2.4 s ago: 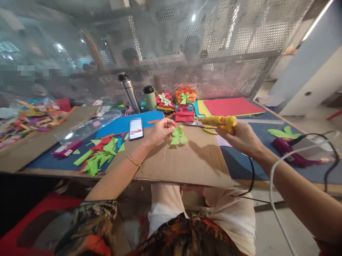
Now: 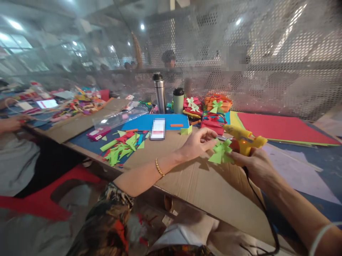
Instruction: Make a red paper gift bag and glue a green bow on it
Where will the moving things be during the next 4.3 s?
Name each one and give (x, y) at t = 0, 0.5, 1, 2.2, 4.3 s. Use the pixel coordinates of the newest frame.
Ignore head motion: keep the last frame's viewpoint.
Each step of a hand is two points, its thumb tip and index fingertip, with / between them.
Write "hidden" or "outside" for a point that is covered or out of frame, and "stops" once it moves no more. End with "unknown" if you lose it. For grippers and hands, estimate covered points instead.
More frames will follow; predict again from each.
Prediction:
yellow hot glue gun: (244, 140) (255, 136) (250, 136) (232, 124) (230, 126)
green paper bow: (222, 151) (228, 144) (225, 144) (212, 142) (214, 144)
left hand: (218, 143)/(215, 139) (224, 154)/(218, 148) (222, 152)/(214, 153) (209, 146)/(205, 148) (209, 148)/(207, 151)
right hand: (224, 152)/(228, 150) (230, 145)/(235, 143) (227, 146)/(233, 144) (223, 128)/(233, 137) (225, 130)/(227, 134)

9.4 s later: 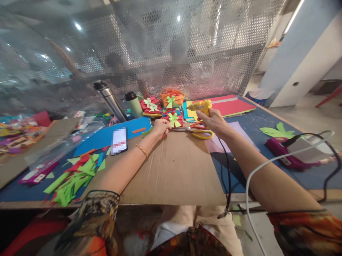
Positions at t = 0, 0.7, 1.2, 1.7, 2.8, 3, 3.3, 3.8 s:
right hand: (196, 111)/(200, 120) (194, 114)/(199, 120) (191, 115)/(197, 122) stops

